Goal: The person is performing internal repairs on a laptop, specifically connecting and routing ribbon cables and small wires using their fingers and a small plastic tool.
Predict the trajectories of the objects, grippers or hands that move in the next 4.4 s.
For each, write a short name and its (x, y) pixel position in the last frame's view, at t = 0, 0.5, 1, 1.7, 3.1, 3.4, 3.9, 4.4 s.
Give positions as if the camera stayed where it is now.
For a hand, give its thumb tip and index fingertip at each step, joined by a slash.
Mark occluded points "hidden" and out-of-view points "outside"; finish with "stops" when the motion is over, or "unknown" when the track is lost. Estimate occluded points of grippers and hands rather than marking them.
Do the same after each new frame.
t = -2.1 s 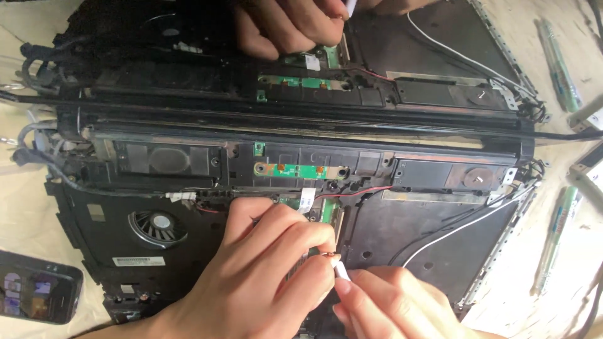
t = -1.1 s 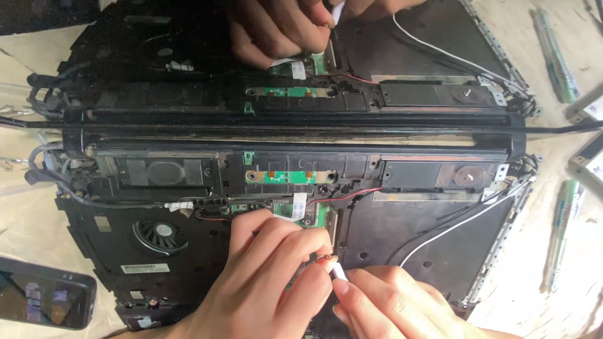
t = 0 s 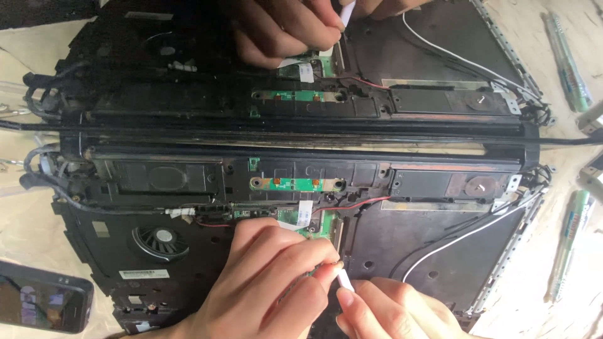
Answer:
small white screwdriver: (346, 282) (376, 337) (380, 275) (391, 244) (401, 231) (408, 232) (413, 236) (410, 242)
left hand: (326, 262)/(302, 298) (324, 282)/(317, 288) (299, 268)/(296, 316) (319, 270)/(320, 313) (314, 259)/(325, 313) (318, 264)/(331, 314) (320, 265)/(328, 326) (330, 248)/(323, 309)
right hand: (354, 306)/(352, 287) (348, 313)/(354, 279) (349, 298)/(356, 304) (366, 273)/(382, 274) (394, 227)/(406, 259) (389, 229)/(402, 259) (390, 237)/(404, 262) (379, 241)/(393, 263)

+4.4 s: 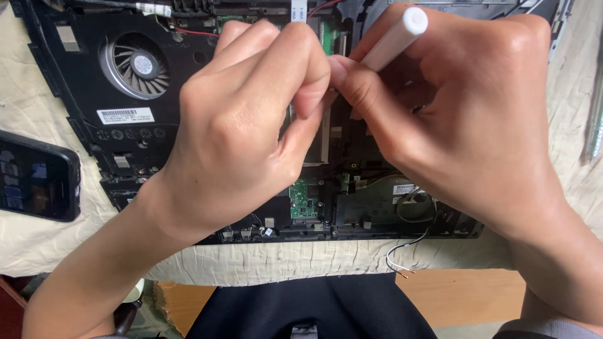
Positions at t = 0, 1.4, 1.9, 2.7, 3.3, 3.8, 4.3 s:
small white screwdriver: (392, 43) (392, 77) (395, 36) (406, 42) (401, 43) (406, 51) (386, 50)
left hand: (301, 67)/(294, 113) (294, 83)/(318, 86) (288, 68)/(308, 107) (321, 77)/(336, 75) (319, 70)/(309, 129) (297, 65)/(295, 136) (301, 72)/(310, 96)
right hand: (357, 57)/(376, 80) (337, 93)/(352, 113) (356, 75)/(373, 99) (322, 86)/(340, 116) (337, 75)/(352, 114) (339, 75)/(353, 122) (343, 59)/(355, 115)

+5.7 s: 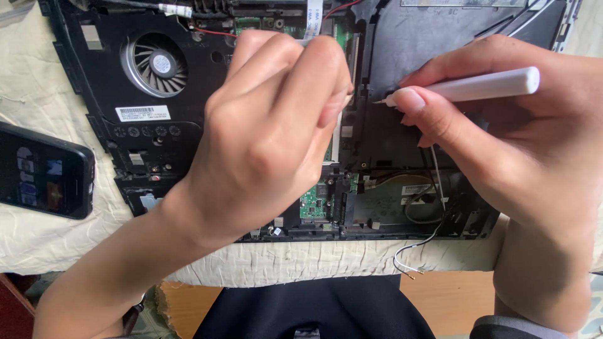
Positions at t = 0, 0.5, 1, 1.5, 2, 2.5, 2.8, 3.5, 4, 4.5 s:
small white screwdriver: (466, 89) (432, 103) (395, 93) (392, 126) (374, 153) (417, 138) (461, 125) (412, 171) (392, 172) (396, 162)
left hand: (308, 71)/(323, 127) (338, 80)/(339, 127) (325, 69)/(331, 125) (332, 73)/(319, 93) (308, 62)/(329, 73) (309, 49)/(329, 87) (314, 50)/(335, 88) (309, 53)/(334, 97) (307, 57)/(324, 109) (300, 50)/(313, 110)
right hand: (473, 63)/(456, 65) (439, 71)/(438, 70) (415, 86)/(422, 85) (358, 105)/(374, 109) (364, 125)/(363, 120) (374, 101)/(378, 107) (393, 111)/(404, 101) (383, 117)/(380, 126) (373, 122)/(367, 124) (383, 129)/(381, 122)

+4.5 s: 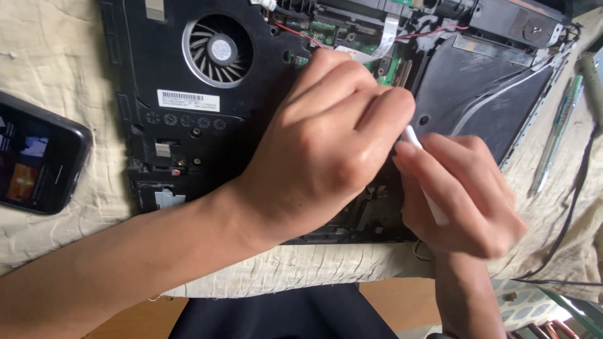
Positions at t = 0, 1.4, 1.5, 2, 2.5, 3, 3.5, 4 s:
small white screwdriver: (428, 184) (434, 181) (438, 177) (430, 174) (456, 157) (451, 159) (434, 150) (437, 154)
left hand: (383, 78)/(381, 132) (396, 92)/(414, 113) (413, 83)/(408, 113) (428, 95)/(407, 122) (423, 103)/(416, 131) (419, 91)/(406, 132) stops
right hand: (417, 154)/(419, 148) (409, 144)/(414, 137) (413, 144)/(418, 133) (408, 138)/(422, 124) (460, 150)/(441, 124) (444, 144)/(436, 122) (444, 162)/(421, 140) (415, 147)/(433, 128)

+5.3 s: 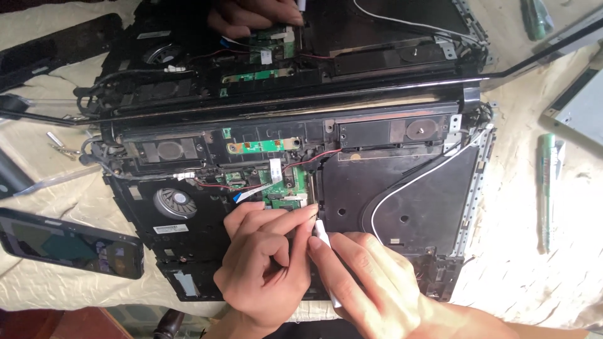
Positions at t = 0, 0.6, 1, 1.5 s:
left hand: (303, 217)/(284, 269) (300, 215)/(287, 255) (300, 210)/(308, 212) (291, 206)/(306, 214)

